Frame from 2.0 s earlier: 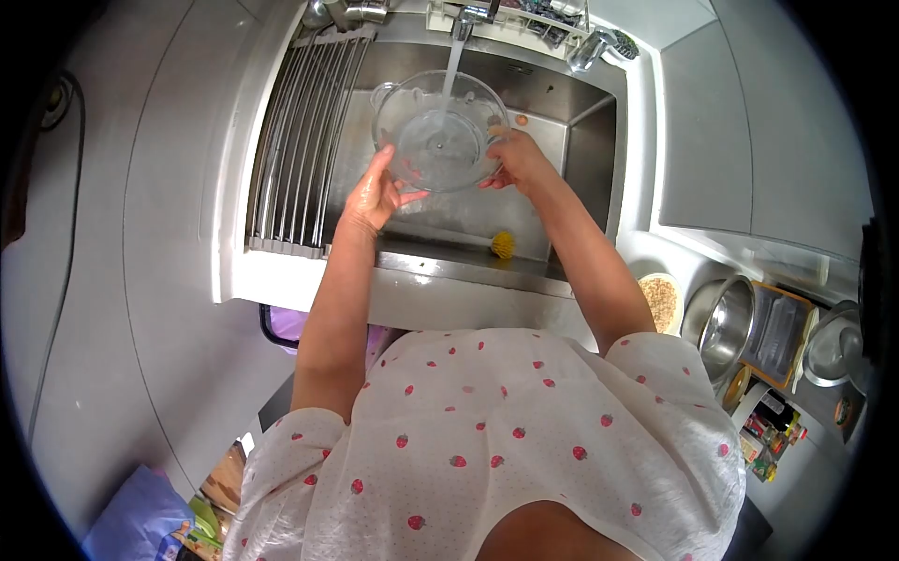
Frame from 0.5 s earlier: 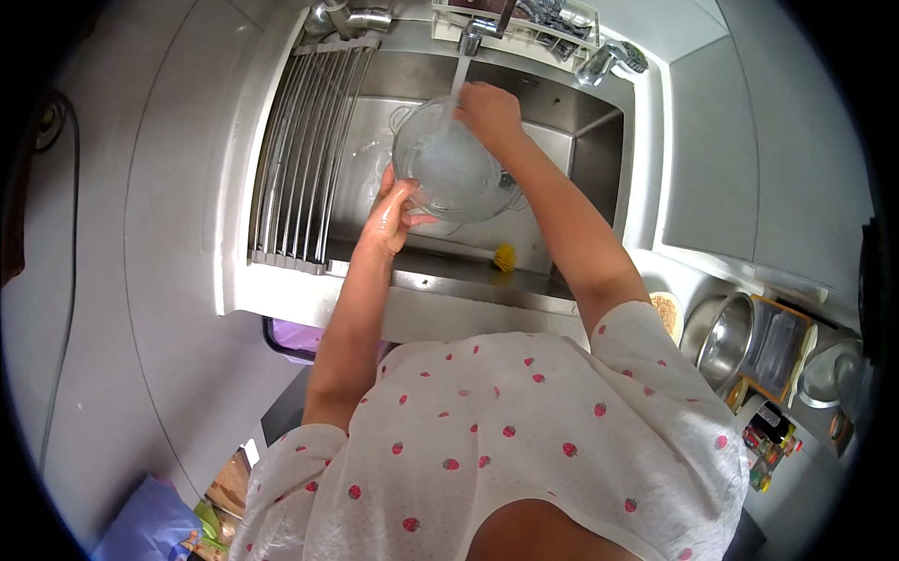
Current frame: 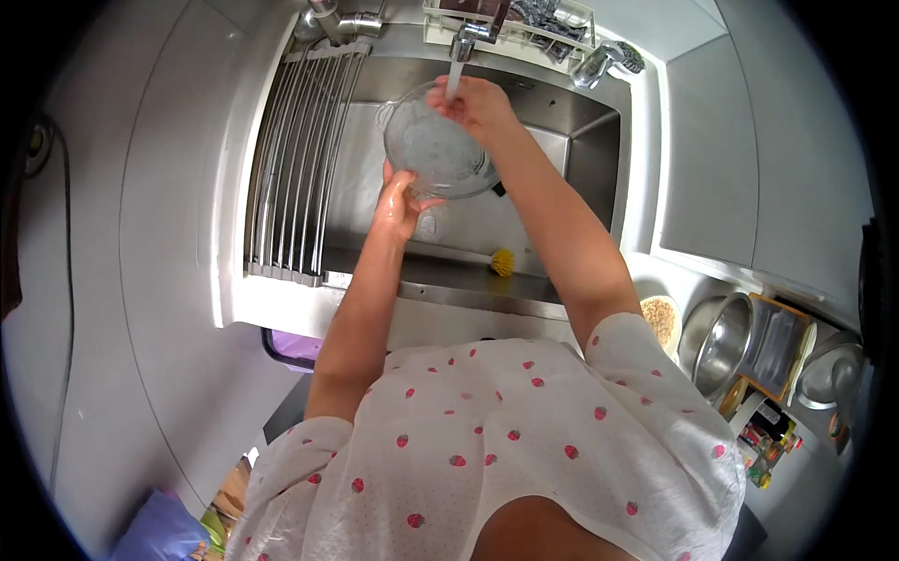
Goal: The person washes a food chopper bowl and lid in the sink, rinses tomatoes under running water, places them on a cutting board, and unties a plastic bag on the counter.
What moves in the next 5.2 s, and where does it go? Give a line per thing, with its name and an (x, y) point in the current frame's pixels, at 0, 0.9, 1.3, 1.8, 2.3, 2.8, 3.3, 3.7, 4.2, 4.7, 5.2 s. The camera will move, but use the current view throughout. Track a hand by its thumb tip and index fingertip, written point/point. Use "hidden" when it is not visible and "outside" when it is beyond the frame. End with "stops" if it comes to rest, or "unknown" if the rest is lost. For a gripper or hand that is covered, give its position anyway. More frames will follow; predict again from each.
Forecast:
clear chopper bowl: (444, 142) (433, 133) (443, 137) (430, 139) (418, 141) (440, 144) (433, 146) (433, 133) (425, 125) (436, 136) (427, 149)
left hand: (413, 171)/(402, 148) (405, 168)/(382, 141) (412, 172)/(403, 142) (429, 158)/(436, 151) (404, 170)/(394, 152) (378, 156)/(398, 157) (407, 168)/(401, 165) (405, 147)/(400, 148) (398, 145)/(384, 141) (406, 162)/(383, 153) (412, 177)/(415, 164)
right hand: (453, 81)/(438, 77) (449, 82)/(466, 68) (490, 152)/(486, 131) (494, 164)/(475, 111) (476, 156)/(474, 111) (476, 170)/(479, 149) (472, 122)/(473, 121) (424, 83)/(422, 94) (406, 90)/(409, 80) (475, 150)/(472, 152) (485, 166)/(486, 124)

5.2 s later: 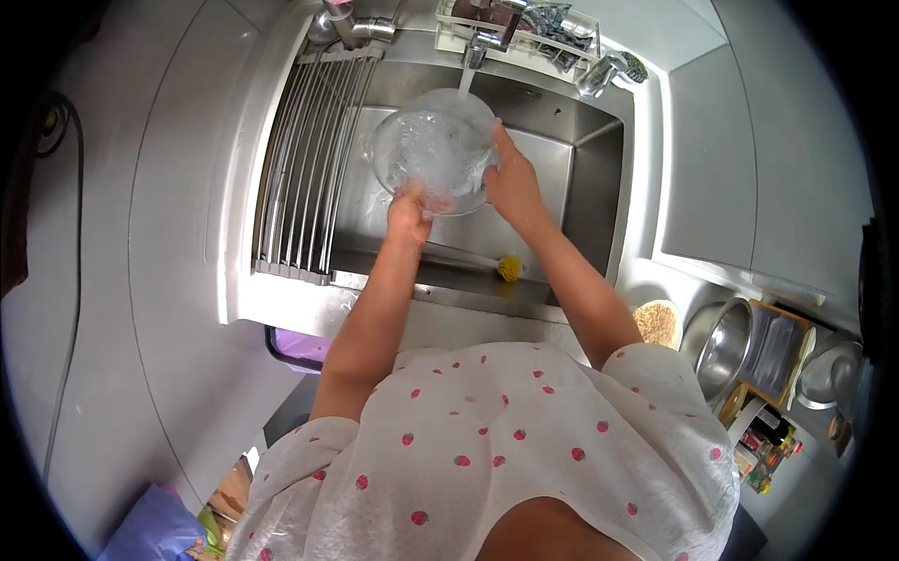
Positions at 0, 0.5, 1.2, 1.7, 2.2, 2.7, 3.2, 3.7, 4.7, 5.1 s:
clear chopper bowl: (437, 153) (420, 158) (444, 148) (445, 140) (446, 134) (434, 127) (443, 127) (452, 126) (444, 153) (448, 151)
left hand: (421, 180)/(424, 167) (420, 167)/(423, 163) (406, 170)/(402, 160) (421, 162)/(395, 156) (423, 148)/(401, 146) (413, 139)/(401, 138) (422, 139)/(399, 139) (430, 138)/(401, 139) (424, 190)/(410, 164) (441, 182)/(436, 172)
right hand: (493, 170)/(495, 130) (484, 183)/(476, 140) (487, 169)/(486, 162) (462, 125)/(466, 107) (414, 91)/(413, 92) (391, 28)/outside (390, 35)/(405, 4) (388, 45)/(393, 8) (489, 178)/(493, 144) (511, 194)/(526, 137)

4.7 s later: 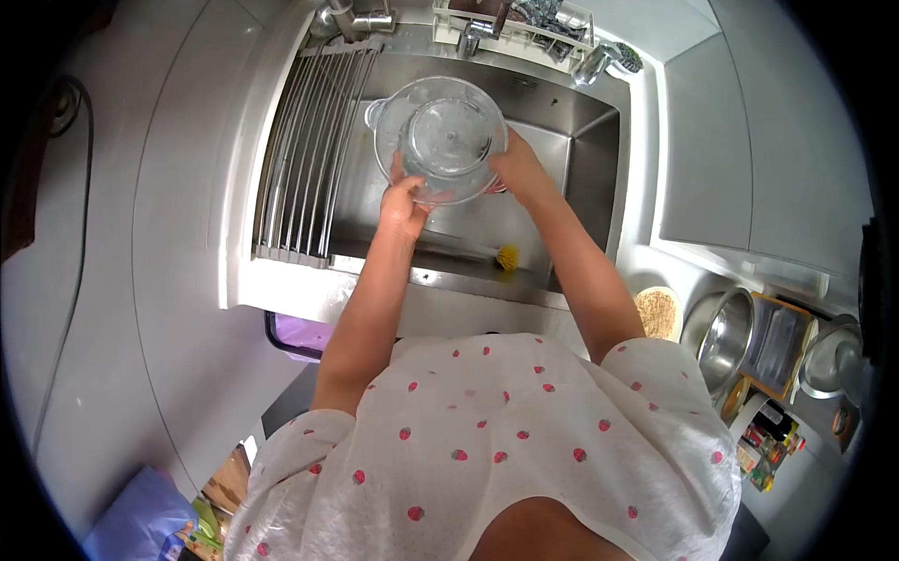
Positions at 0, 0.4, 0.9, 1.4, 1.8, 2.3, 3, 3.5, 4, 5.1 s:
clear chopper bowl: (441, 139) (443, 135) (437, 103) (434, 99) (433, 97) (436, 93) (459, 90) (464, 125) (461, 136) (457, 135)
left hand: (421, 175)/(408, 151) (438, 167)/(433, 159) (430, 130)/(426, 127) (419, 116)/(420, 110) (420, 115)/(422, 111) (391, 109)/(397, 103) (431, 126)/(448, 125) (342, 136)/(394, 101) (383, 144)/(387, 110) (422, 181)/(403, 91)
right hand: (484, 162)/(488, 130) (505, 176)/(518, 118) (525, 158)/(534, 101) (527, 148)/(544, 97) (525, 148)/(543, 97) (509, 161)/(548, 93) (516, 169)/(571, 110) (508, 189)/(533, 142) (498, 193)/(513, 149) (475, 170)/(473, 149)

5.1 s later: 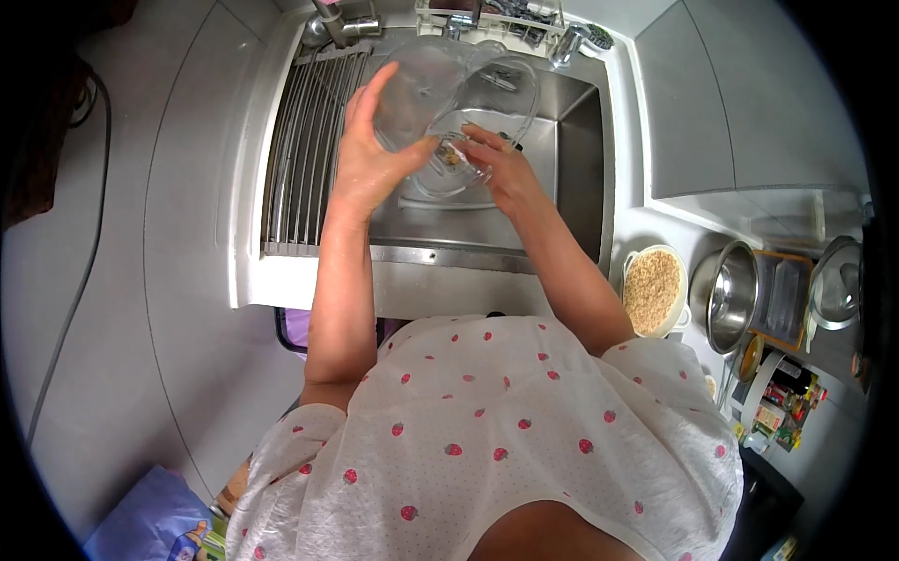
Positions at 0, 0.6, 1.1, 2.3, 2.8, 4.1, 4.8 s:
clear chopper bowl: (449, 109) (465, 99) (474, 99) (427, 147) (441, 168) (305, 500) (258, 523)
left hand: (423, 146)/(400, 69) (454, 158)/(441, 67) (465, 162)/(450, 71) (373, 231)/(377, 199) (382, 251)/(382, 208) (335, 556)/(323, 533) outside/(278, 546)
right hand: (469, 144)/(465, 128) (460, 136)/(452, 128) (470, 133)/(459, 126) (516, 127)/(518, 112) (529, 186)/(522, 127) (320, 517)/(287, 506) (251, 530)/(236, 525)

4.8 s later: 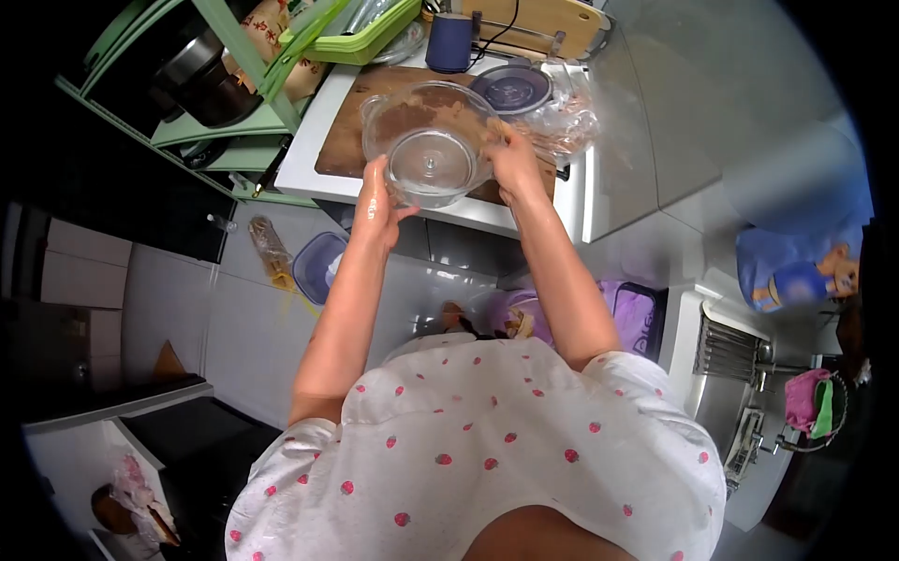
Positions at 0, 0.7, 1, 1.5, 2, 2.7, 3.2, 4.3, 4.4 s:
clear chopper bowl: (431, 146) (410, 105) (412, 101) (411, 108) stops
purple chopper lid: (510, 90) (510, 90) (510, 90) (511, 91) (518, 121) (617, 343) (682, 452) (744, 413) (744, 412)
left hand: (381, 155)/(388, 163) (375, 108)/(378, 113) (371, 106)/(377, 109) (451, 140)/(462, 149) (472, 142)/(486, 148) (577, 364)/(584, 359) (667, 461)/(679, 441) (740, 424)/(744, 407) (741, 423)/(747, 406)
right hand: (481, 152)/(483, 123) (450, 105)/(459, 89) (464, 96)/(468, 94) (497, 111)/(495, 117) (513, 170)/(514, 170) (592, 407)/(590, 405) (653, 487)/(649, 484) (745, 421)/(754, 420) (748, 417)/(758, 416)

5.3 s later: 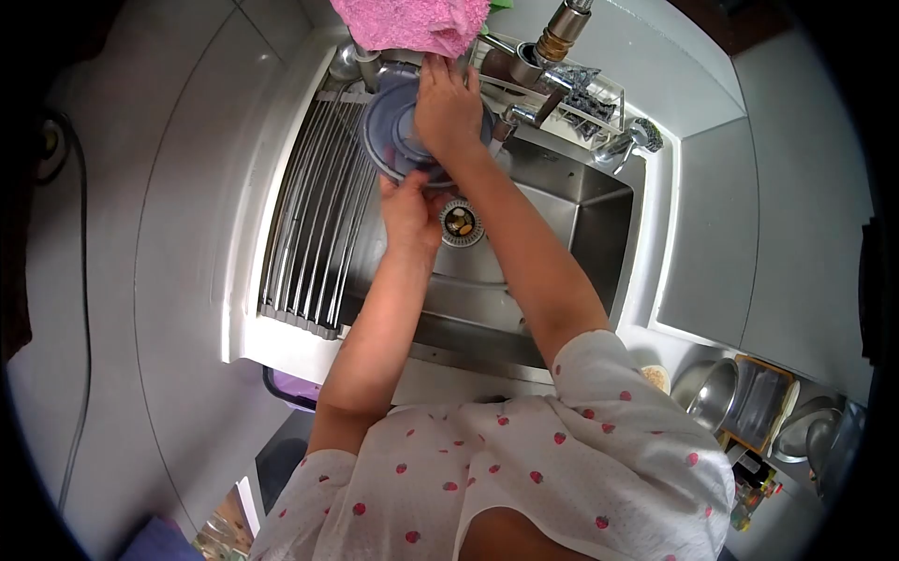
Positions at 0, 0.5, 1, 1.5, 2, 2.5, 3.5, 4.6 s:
purple chopper lid: (421, 132) (458, 172) (478, 197) (465, 212) (426, 208) (429, 214) (426, 224) (450, 222)
left hand: (429, 176)/(403, 149) (441, 216)/(424, 190) (433, 184)/(426, 186) (432, 172)/(419, 186) (435, 240)/(433, 224) (425, 242)/(425, 232) (447, 245)/(447, 238) (443, 256)/(447, 245)
right hand: (422, 87)/(429, 55) (500, 173)/(521, 150) (510, 205)/(525, 192) (500, 204)/(507, 193) (468, 204)/(475, 203) (485, 200)/(472, 207) (461, 227)/(474, 219) (483, 189)/(498, 190)

